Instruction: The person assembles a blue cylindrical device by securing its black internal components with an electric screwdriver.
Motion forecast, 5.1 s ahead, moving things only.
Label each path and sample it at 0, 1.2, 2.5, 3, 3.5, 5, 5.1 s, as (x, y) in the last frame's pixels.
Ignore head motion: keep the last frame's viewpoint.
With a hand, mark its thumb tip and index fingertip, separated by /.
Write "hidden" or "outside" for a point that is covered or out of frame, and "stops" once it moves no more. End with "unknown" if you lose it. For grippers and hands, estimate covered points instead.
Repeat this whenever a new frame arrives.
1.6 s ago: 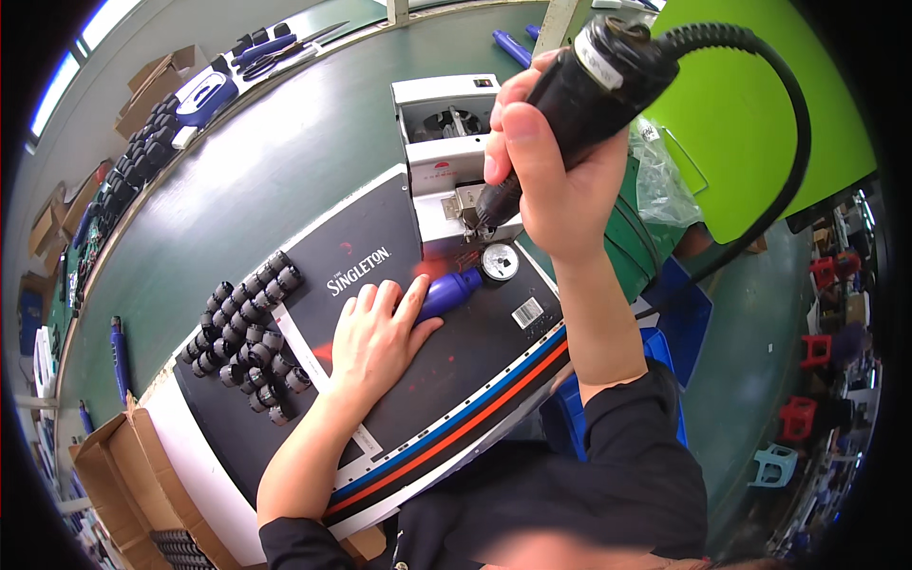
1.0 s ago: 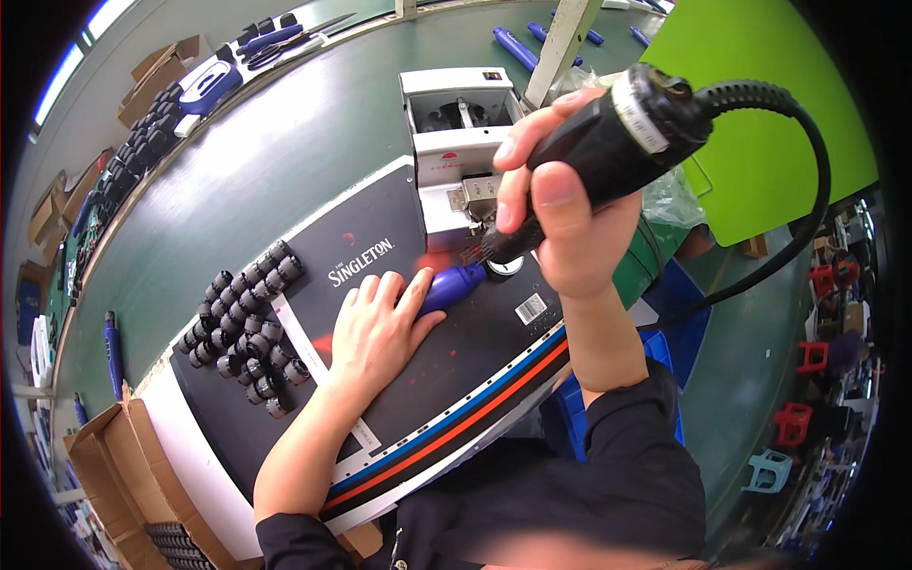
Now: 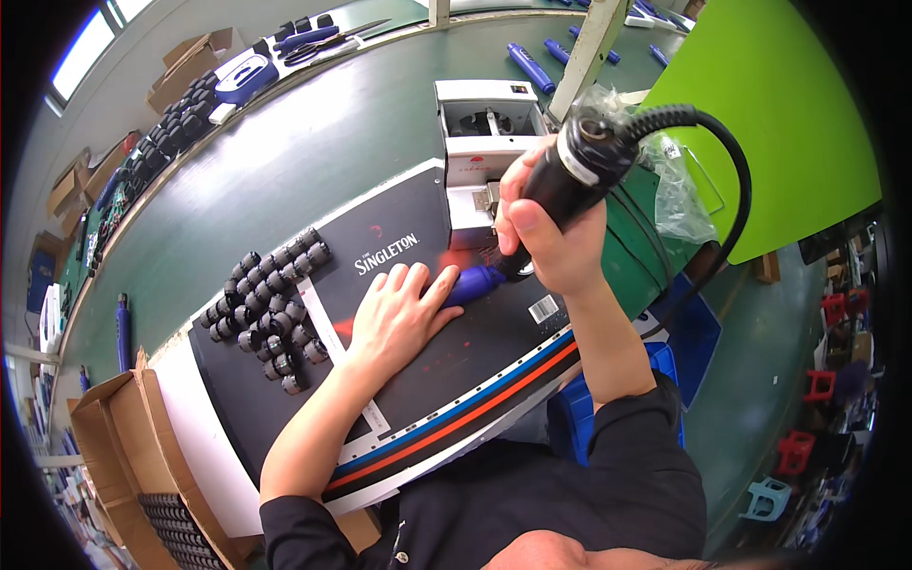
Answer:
black electric screwdriver: (566, 182) (663, 233) (568, 186) (549, 195) hidden (555, 206) (555, 206)
blue cylindrical device: (456, 289) (410, 305) (420, 298) (398, 290) (322, 253) (360, 294) (361, 295)
left hand: (457, 311)/(452, 269) (401, 319)/(431, 271) (417, 322)/(426, 273) (417, 315)/(394, 279) (327, 264)/(314, 239) (359, 307)/(354, 275) (360, 307)/(353, 276)
right hand: (505, 209)/(527, 162) (695, 249)/(672, 153) (600, 141)/(560, 151) (539, 174)/(565, 167) (514, 184)/(524, 174) (426, 291)/(421, 255) (424, 293)/(418, 258)

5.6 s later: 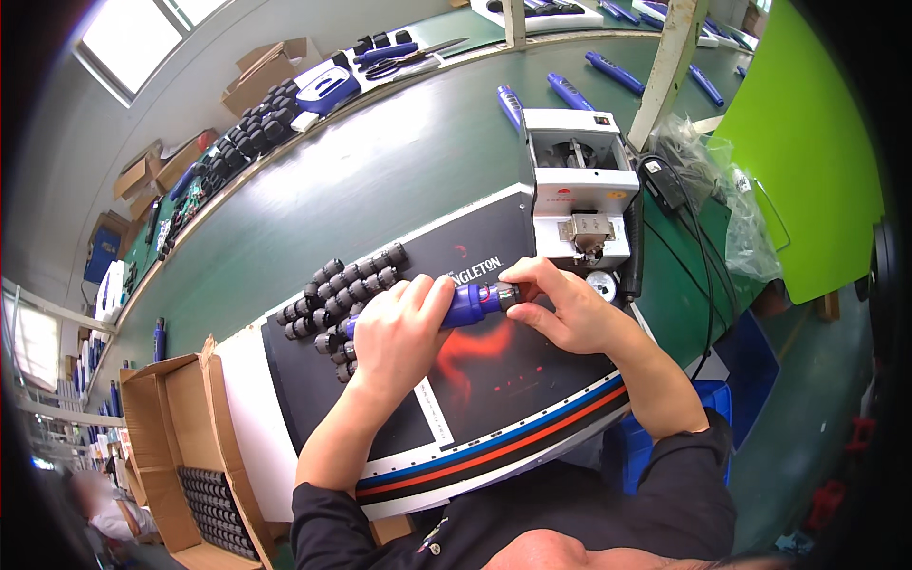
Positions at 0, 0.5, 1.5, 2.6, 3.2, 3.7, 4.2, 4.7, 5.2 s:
black electric screwdriver: (633, 239) (633, 239) (729, 226) (663, 168) (621, 221) (631, 276) (650, 239) (645, 248) (645, 248)
blue cylindrical device: (446, 308) (454, 294) (245, 279) stops
blue cylindrical device: (510, 108) (510, 108) (470, 126) (530, 317) (522, 317) (502, 326) (392, 245) (442, 297) (440, 302)
black and grey ring cap: (507, 295) (505, 274) (259, 240) stops
black and grey ring cap: hidden hidden hidden hidden hidden hidden hidden (486, 312) (498, 292)
left hand: (447, 319)/(445, 287) (460, 307)/(447, 274) (463, 156)/(448, 142) (501, 343)/(512, 306) (502, 352)/(523, 319) (497, 352)/(517, 319) (397, 257)/(382, 233) (481, 328)/(463, 287) (451, 326)/(444, 274)
right hand: (509, 315)/(507, 281) (517, 301)/(514, 258) (771, 206)/(745, 174) (621, 163)/(646, 117) (559, 248)/(597, 175) (588, 311)/(612, 211) (635, 202)/(656, 208) (490, 349)/(471, 289) (499, 314)/(491, 274)

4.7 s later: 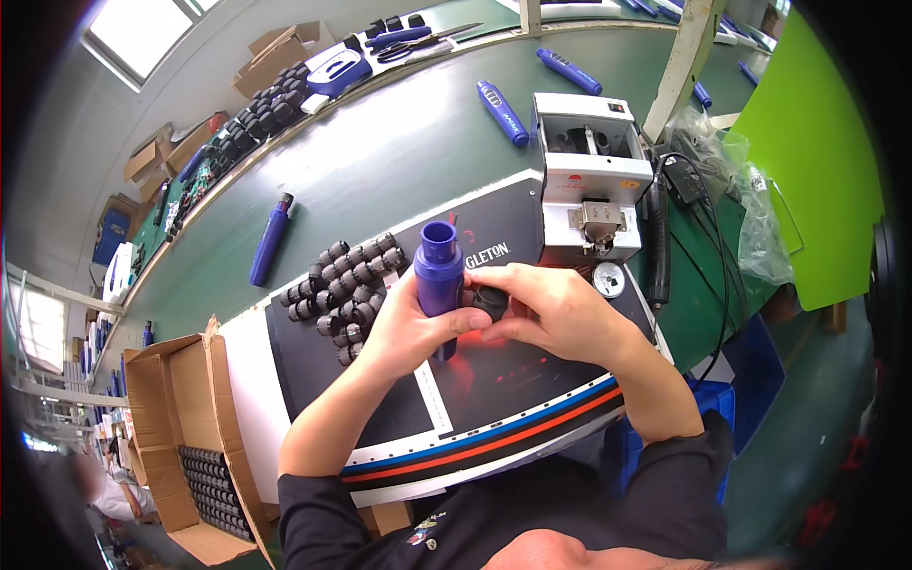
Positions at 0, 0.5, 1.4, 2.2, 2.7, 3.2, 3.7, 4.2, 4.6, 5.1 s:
black electric screwdriver: (657, 242) (657, 242) (657, 242) (653, 241) (708, 214) (748, 184) (686, 156) (660, 233) (621, 227) (606, 267)
blue cylindrical device: (439, 282) (440, 296) (432, 318) (293, 210) (215, 290) stops
blue cylindrical device: (502, 113) (502, 113) (502, 113) (502, 113) (449, 124) (506, 285) (510, 303) (509, 297) (504, 297) (499, 299)
black and grey ring cap: (487, 301) (503, 283) (492, 299) (311, 186) (230, 258) stops
left hand: (484, 318)/(467, 275) (453, 314)/(448, 261) (432, 317)/(443, 288) (311, 218)/(289, 209) (454, 149)/(423, 145) (482, 318)/(464, 277) (494, 335)/(497, 290) (501, 327)/(504, 282) stops
right hand: (492, 339)/(474, 277) (503, 304)/(495, 262) (494, 318)/(492, 287) (644, 208)/(667, 201) (723, 176)/(695, 165) (677, 177)/(748, 92) (623, 150)/(665, 86) (578, 254)/(618, 166) (542, 254)/(571, 193) (526, 303)/(563, 230)

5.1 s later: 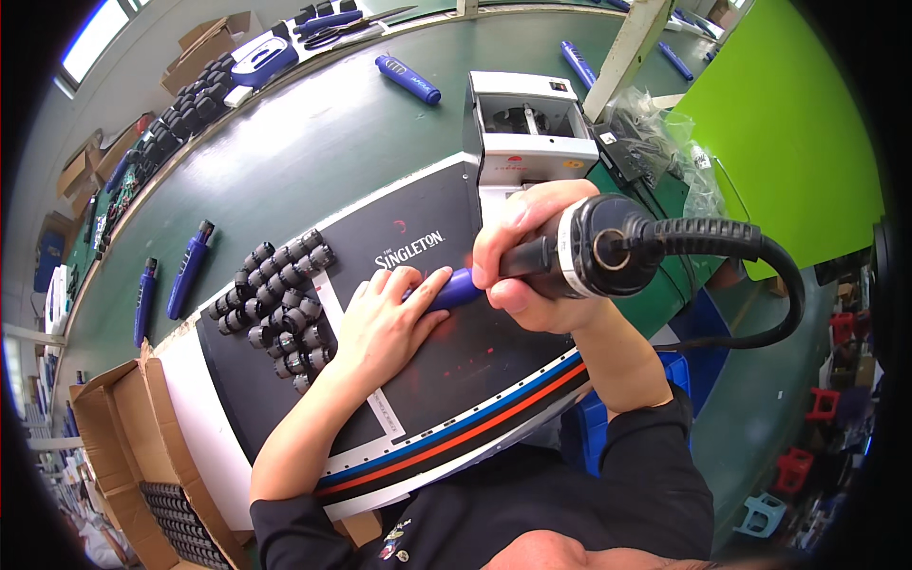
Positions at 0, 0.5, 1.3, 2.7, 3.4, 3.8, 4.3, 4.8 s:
black electric screwdriver: (563, 252) (618, 202) (600, 211) (600, 211) (600, 211) (600, 211) (647, 192) (745, 152)
blue cylindrical device: (443, 292) (452, 293) (323, 259) (380, 316) (380, 310) (198, 206) (164, 281) (164, 281)
blue cylindrical device: (408, 80) (408, 80) (408, 80) (408, 80) (408, 80) (408, 80) (327, 89) (593, 106)
black and grey ring cap: hidden hidden hidden (444, 294) (442, 286) (207, 171) (171, 237) (171, 237)
left hand: (442, 315)/(447, 270) (443, 315)/(447, 275) (326, 263)/(320, 241) (409, 332)/(383, 288) (413, 324)/(387, 279) (203, 219)/(187, 202) (339, 125)/(319, 119) (369, 191)/(343, 164)
right hand: (477, 298)/(518, 214) (619, 228)/(600, 123) (628, 156)/(641, 141) (449, 313)/(440, 279) (451, 302)/(439, 269) (618, 182)/(639, 168) (656, 165)/(637, 157) (641, 150)/(708, 83)

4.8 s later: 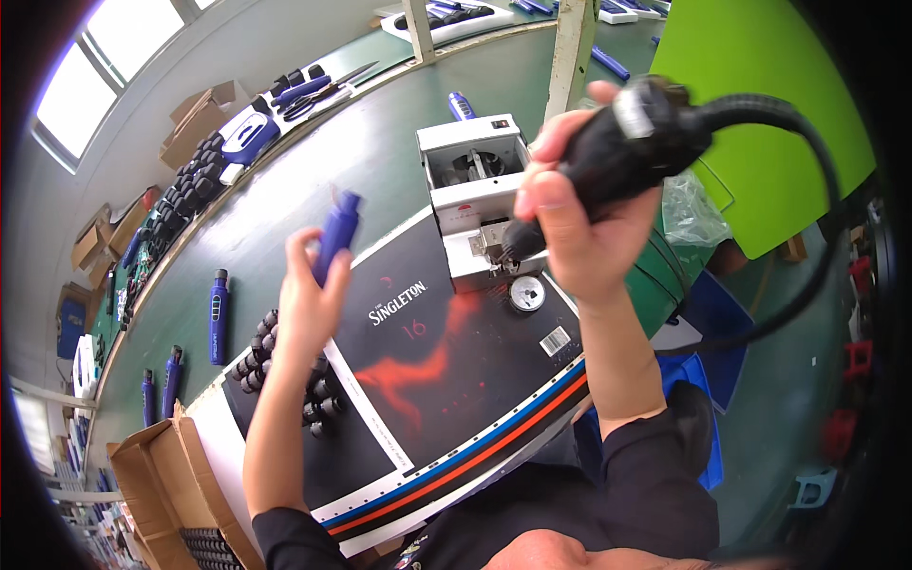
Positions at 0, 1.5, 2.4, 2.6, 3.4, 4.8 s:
black electric screwdriver: (606, 160) (491, 235) (517, 224) (581, 183) (550, 243) (550, 243)
blue cylindrical device: (333, 242) (407, 333) (414, 333) (412, 338) (298, 332) (338, 337)
black and grey ring cap: hidden hidden hidden hidden (329, 349) (337, 320)
left hand: (344, 259)/(319, 237) (430, 344)/(427, 311) (434, 350)/(432, 315) (433, 354)/(427, 314) (368, 333)/(347, 293) (386, 342)/(355, 306)
right hand: (533, 183)/(599, 83) (438, 280)/(458, 204) (494, 255)/(485, 168) (599, 131)/(574, 118) (429, 310)/(412, 286) (419, 332)/(401, 280)

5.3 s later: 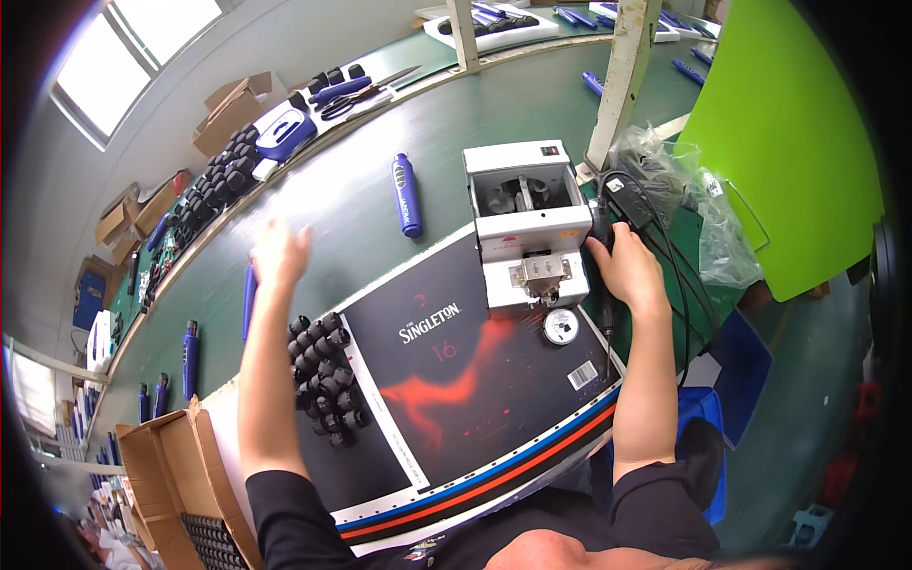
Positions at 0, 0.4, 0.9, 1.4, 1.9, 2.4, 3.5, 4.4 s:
black electric screwdriver: (604, 264) (649, 224) (673, 260) (614, 229) (658, 241) (639, 214) (572, 294) (573, 269)
blue cylindrical device: (406, 195) (387, 204) (471, 381) (479, 374) (479, 374) (477, 377) (469, 362) (472, 363)
black and grey ring cap: (302, 325) (248, 297) stops
left hand: (306, 232)/(276, 213) (391, 205)/(377, 196) (475, 390)/(459, 353) (477, 387)/(473, 349) (479, 388)/(475, 348) (481, 389)/(475, 349) (480, 372)/(468, 334) (481, 380)/(472, 340)
right hand: (593, 243)/(616, 241) (660, 191)/(635, 189) (601, 309)/(663, 171) (570, 239)/(603, 164) (586, 259)/(645, 178) (583, 222)/(616, 153) (497, 342)/(535, 244) (507, 320)/(533, 208)

